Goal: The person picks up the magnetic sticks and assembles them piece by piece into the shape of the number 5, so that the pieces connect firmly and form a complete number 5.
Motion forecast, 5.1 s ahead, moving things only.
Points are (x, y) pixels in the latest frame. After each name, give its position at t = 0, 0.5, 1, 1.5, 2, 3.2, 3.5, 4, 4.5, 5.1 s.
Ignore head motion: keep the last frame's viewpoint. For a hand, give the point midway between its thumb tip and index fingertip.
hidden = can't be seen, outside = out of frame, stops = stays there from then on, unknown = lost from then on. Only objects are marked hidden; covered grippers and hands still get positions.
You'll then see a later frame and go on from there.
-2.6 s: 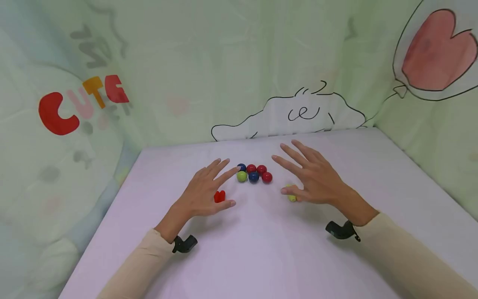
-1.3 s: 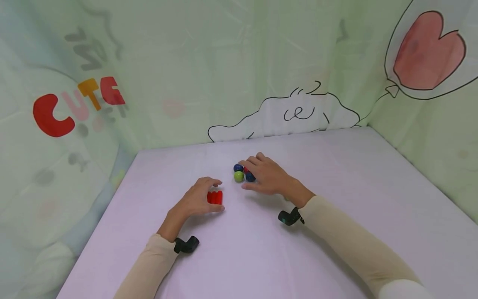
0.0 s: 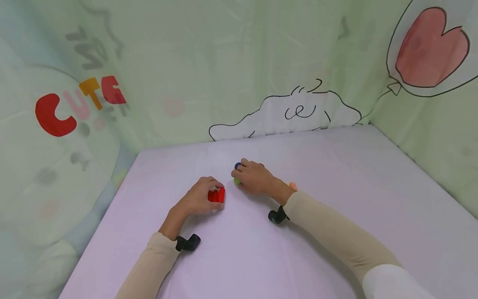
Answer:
green magnetic ball: (238, 180) (240, 178) (247, 176) (254, 176) (261, 179) (263, 188) stops
red magnetic stick: (222, 195) (222, 187) (221, 178) (226, 179) (236, 182) (244, 188) (246, 188) (251, 190) stops
left hand: (234, 196) (235, 187) (236, 178) (240, 180) (248, 184) (255, 188) (257, 189) (260, 191) (258, 188) (253, 173)
right hand: (247, 180) (249, 181) (255, 178) (262, 178) (268, 181) (271, 189) stops

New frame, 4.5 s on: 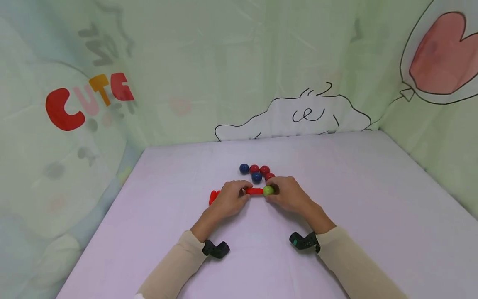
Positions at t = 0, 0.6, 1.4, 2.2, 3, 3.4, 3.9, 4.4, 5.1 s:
blue magnetic ball: (244, 169) (244, 169) (245, 168) (242, 170) (239, 182) (241, 187) stops
left hand: (263, 191) (258, 175) (262, 165) (256, 170) (254, 183) (255, 189) (255, 190) (255, 190) (241, 184)

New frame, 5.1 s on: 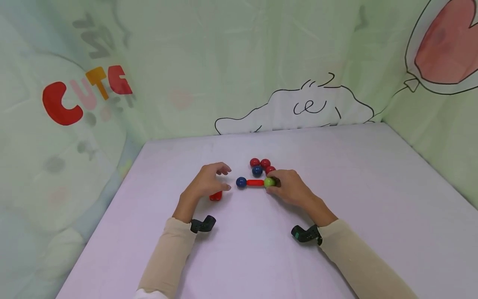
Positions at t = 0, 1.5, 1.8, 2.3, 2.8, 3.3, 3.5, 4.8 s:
red magnetic stick: (218, 196) (223, 189) (227, 190) (234, 189) (236, 191) (240, 193) stops
left hand: (242, 179) (235, 190) (239, 191) (245, 188) (248, 190) (252, 193) (252, 193) (254, 181)

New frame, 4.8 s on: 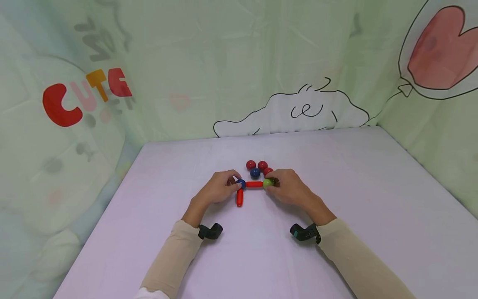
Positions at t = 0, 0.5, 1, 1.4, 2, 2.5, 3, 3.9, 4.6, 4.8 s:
red magnetic ball: (268, 172) (268, 172) (268, 172) (268, 172) (271, 167) (266, 167) (256, 177) (251, 195) (246, 206) (244, 208)
right hand: (276, 183) (277, 172) (277, 167) (278, 169) (280, 165) (274, 166) (265, 177) (260, 195) (254, 206) (253, 207)

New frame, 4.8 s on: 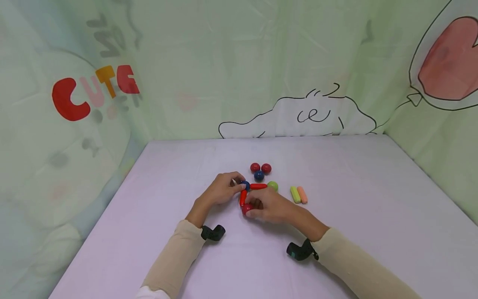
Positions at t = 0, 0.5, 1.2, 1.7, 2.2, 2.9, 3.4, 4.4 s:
right hand: (257, 210) (254, 209) (255, 208) (261, 197) (280, 182) (301, 182) (304, 187) (299, 194)

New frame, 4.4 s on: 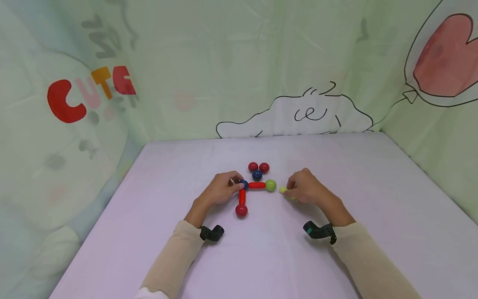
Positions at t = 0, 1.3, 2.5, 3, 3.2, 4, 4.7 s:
yellow-green magnetic stick: (285, 190) (271, 196) (259, 210) stops
right hand: (297, 193) (283, 198) (270, 212) (268, 213) (268, 213) (273, 206) (279, 194)

